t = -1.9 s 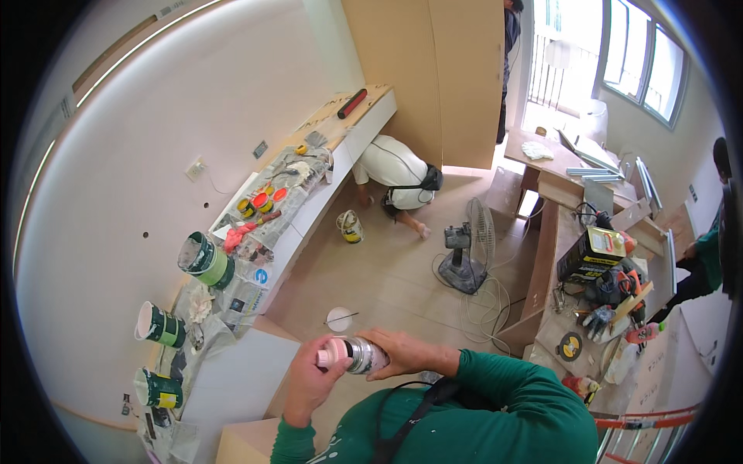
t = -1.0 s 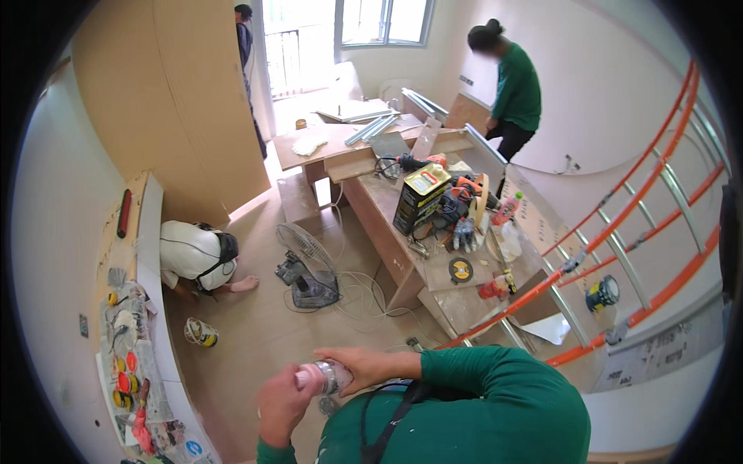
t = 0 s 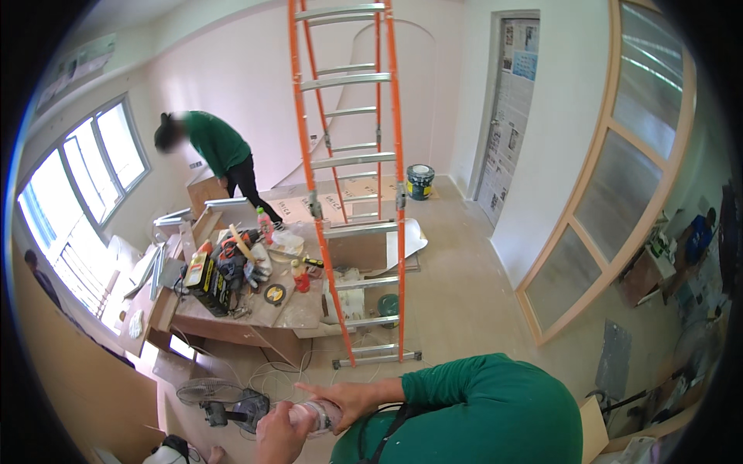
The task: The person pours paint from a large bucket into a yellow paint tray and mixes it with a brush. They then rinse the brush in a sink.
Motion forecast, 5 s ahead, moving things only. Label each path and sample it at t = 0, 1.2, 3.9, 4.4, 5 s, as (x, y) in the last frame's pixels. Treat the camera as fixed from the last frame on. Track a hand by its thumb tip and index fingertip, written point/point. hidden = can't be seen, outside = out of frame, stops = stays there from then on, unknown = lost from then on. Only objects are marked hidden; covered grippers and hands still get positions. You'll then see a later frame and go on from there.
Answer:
pink water bottle: (316, 415) (426, 378) hidden hidden hidden
left hand: (315, 428)/(296, 407) (430, 377)/(402, 369) unknown
right hand: (341, 430)/(298, 381) (439, 402)/(407, 359) (428, 439)/(423, 436) (433, 434)/(429, 434) (436, 425)/(437, 417)

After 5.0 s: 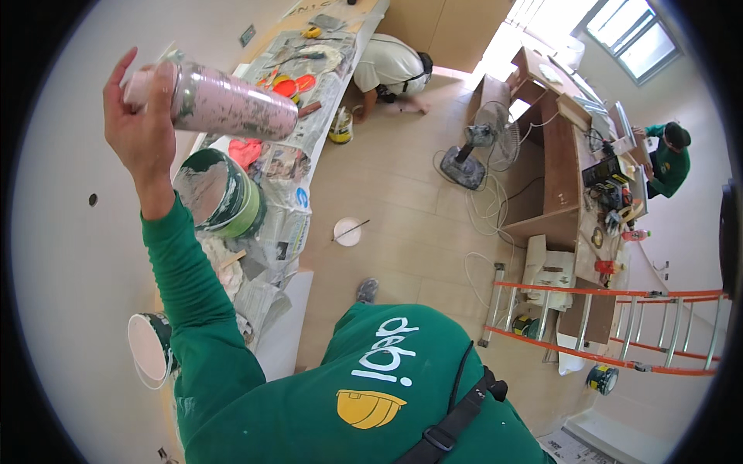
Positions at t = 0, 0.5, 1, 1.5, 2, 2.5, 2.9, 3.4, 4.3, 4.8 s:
pink water bottle: (218, 101) (249, 108) (172, 198) (139, 259) (154, 272) (147, 274) stops
left hand: (168, 63)/(139, 49) (244, 56)/(219, 37) unknown
right hand: (450, 352)/(452, 352) (451, 348)/(452, 347) (454, 339)/(455, 339) (459, 330)/(460, 329) (455, 324)/(454, 321) (449, 345)/(441, 348) (468, 375)/(463, 366) (486, 391)/(480, 386) (505, 440)/(502, 436) (513, 425)/(515, 420)

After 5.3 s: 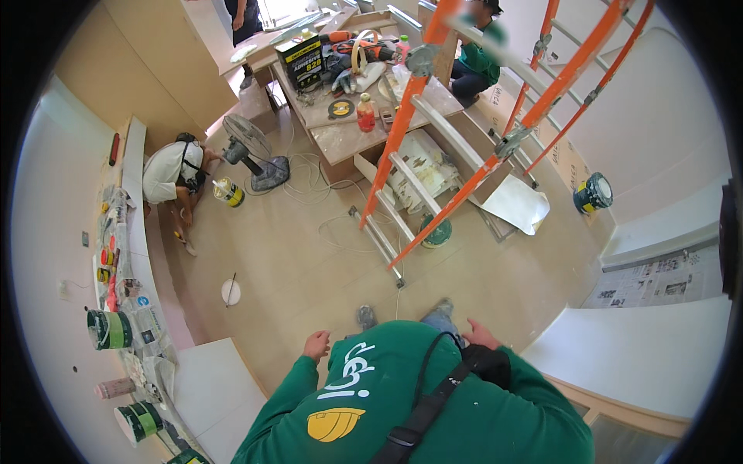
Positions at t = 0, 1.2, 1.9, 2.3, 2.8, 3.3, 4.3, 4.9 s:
crumpled white plastic bag: (397, 81) (414, 81) (258, 81) (219, 146) (188, 220) (157, 240) (135, 263) (109, 270)
left hand: (328, 332)/(330, 335) (236, 265)/(241, 269) (250, 94)/(238, 73) (209, 150)/(208, 144) (173, 214)/(172, 209) (161, 243)/(146, 247) (116, 331)/(119, 331) (116, 330)/(122, 333)
right hand: (462, 334)/(467, 316) (412, 85)/(422, 89) (275, 76)/(269, 78) (229, 124)/(225, 133) (179, 216)/(173, 218) (147, 238)/(153, 249) (130, 263)/(129, 269) (106, 275)/(109, 279)

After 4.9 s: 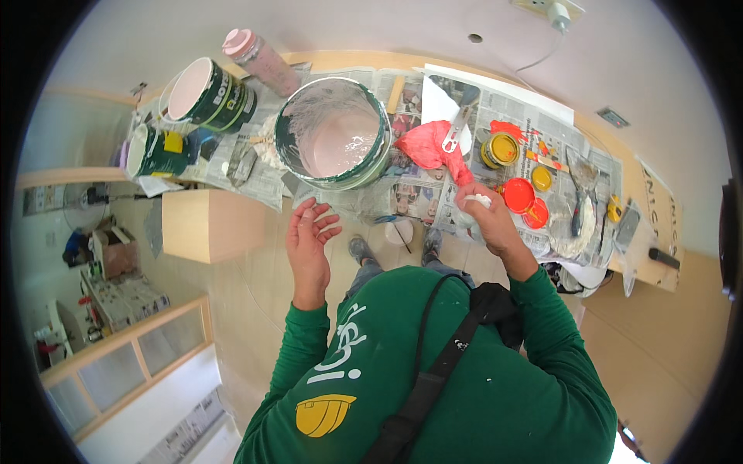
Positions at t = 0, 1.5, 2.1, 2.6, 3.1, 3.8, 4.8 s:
large green bucket of pink paint: (334, 133) (291, 146) (172, 329) (174, 352) (145, 343) (118, 311) (105, 274)
crumpled white plastic bag: (476, 203) (458, 204) (313, 245) (238, 243) (202, 242) (110, 303) hidden
left hand: (304, 210)/(312, 198) (226, 127)/(224, 126) (153, 329)/(154, 329) (167, 362)/(169, 362) (143, 352)/(146, 353) (112, 310)/(112, 309) (105, 330)/(104, 339)
right hand: (463, 205)/(455, 199) (452, 203)/(443, 192) (294, 227)/(293, 234) (211, 258)/(216, 256) (196, 241)/(200, 245) (111, 307)/(109, 304) (95, 272)/(96, 270)

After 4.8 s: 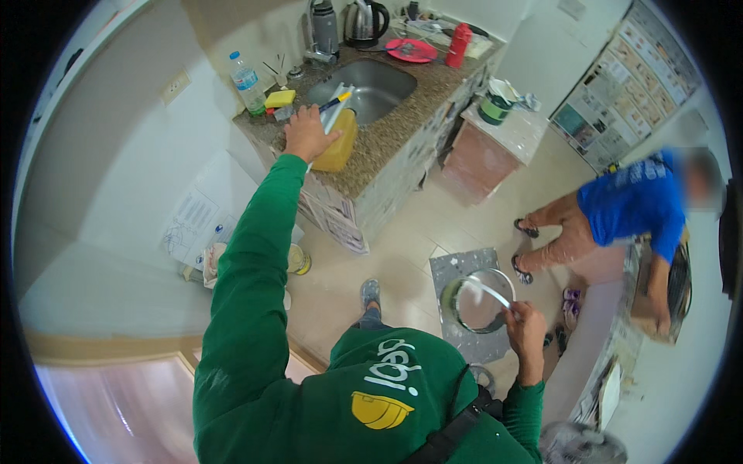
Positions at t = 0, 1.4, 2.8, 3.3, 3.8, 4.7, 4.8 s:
large green bucket of pink paint: (477, 302) (467, 172) (405, 61) (319, 29) (248, 117) (310, 104) (312, 101)
crumpled white plastic bag: hidden hidden (455, 13) outside (347, 47) (345, 114) (347, 112)
yellow paint tray: (334, 142) (330, 85) (336, 140) stops
blue-handled paint brush in sleeve: (332, 104) (270, 145) stops
left hand: (337, 133)/(314, 105) (343, 118)/(323, 82) (320, 111)/(321, 113) (239, 126)/(254, 123) (234, 174)/(264, 147) unknown
right hand: (508, 308)/(512, 307) (499, 157)/(504, 159) (436, 23)/(438, 18) outside (275, 51)/(274, 42) (327, 124)/(329, 117) (330, 120)/(331, 113)

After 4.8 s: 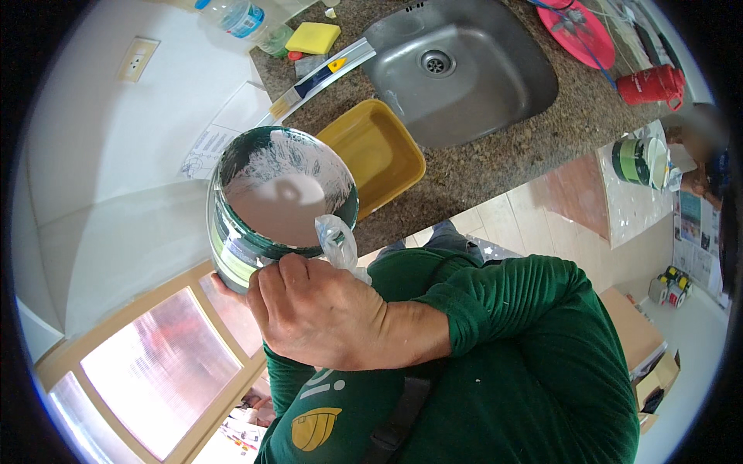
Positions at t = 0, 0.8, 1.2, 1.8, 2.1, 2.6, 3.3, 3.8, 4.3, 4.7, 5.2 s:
large green bucket of pink paint: (282, 203) (299, 177) (307, 173) (308, 172) (308, 171) (309, 170) (308, 173) (304, 176) stops
crumpled white plastic bag: (339, 246) (350, 216) (357, 210) (356, 209) (355, 208) (354, 208) (351, 210) (344, 213) stops
right hand: (285, 304)/(289, 288) (281, 283)/(294, 257) (266, 266)/(302, 257) (280, 290)/(301, 247) (280, 292)/(304, 248) (273, 290)/(292, 238) (263, 268)/(293, 255) (268, 277)/(264, 247) (265, 281)/(284, 253) (266, 285)/(290, 253) (257, 278)/(286, 260)

